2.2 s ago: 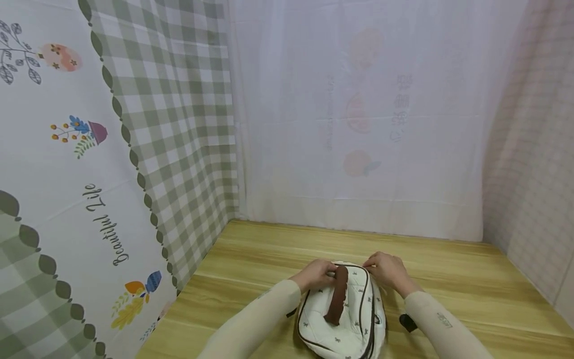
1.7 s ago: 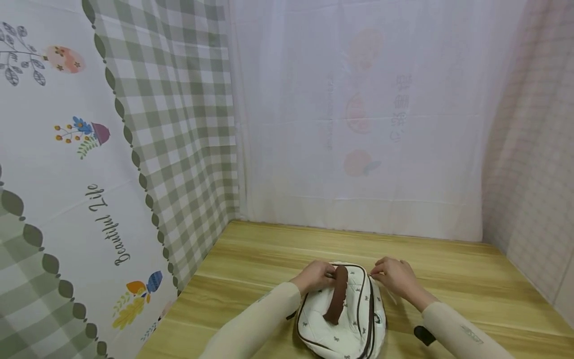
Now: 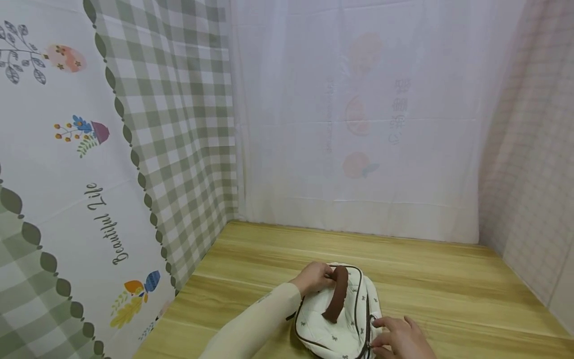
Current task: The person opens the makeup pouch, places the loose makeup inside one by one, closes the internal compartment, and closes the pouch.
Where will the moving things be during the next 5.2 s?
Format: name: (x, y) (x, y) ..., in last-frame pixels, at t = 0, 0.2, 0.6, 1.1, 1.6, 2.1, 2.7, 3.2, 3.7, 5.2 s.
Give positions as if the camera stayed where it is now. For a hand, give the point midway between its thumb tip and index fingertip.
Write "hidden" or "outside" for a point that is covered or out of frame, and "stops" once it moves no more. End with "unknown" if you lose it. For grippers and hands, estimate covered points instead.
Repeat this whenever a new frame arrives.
white makeup pouch with brown handle: (336, 311) (337, 311) (339, 308) (344, 300) (344, 297) (340, 296) stops
left hand: (340, 286) (340, 286) (334, 286) (322, 285) (317, 297) (322, 284) (325, 289) stops

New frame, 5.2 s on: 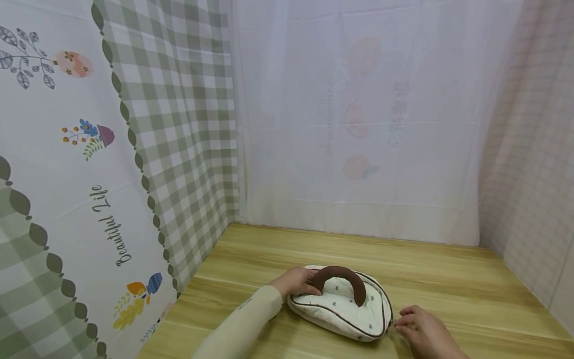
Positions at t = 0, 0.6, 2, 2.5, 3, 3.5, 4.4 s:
white makeup pouch with brown handle: (341, 301) (340, 298) (338, 312) (338, 312) (335, 313) (331, 313) (326, 309)
left hand: (326, 291) (324, 292) (337, 288) (351, 282) (350, 284) (349, 287) (332, 267)
right hand: (403, 331) (401, 308) (373, 276) (372, 276) (371, 277) (377, 285) (374, 290)

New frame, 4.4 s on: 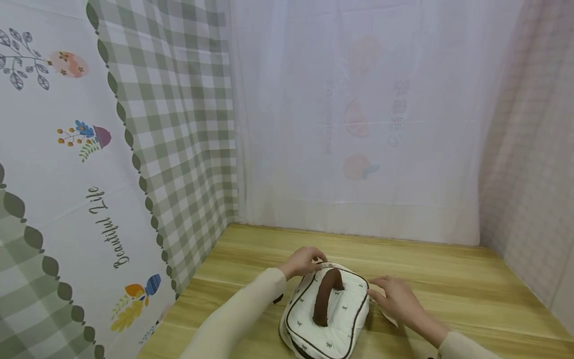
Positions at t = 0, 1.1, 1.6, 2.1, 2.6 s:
white makeup pouch with brown handle: (326, 310) (327, 303) (338, 295) stops
left hand: (331, 268) (319, 263) (308, 261) stops
right hand: (374, 291) (353, 342) (390, 300) (395, 289) (388, 298)

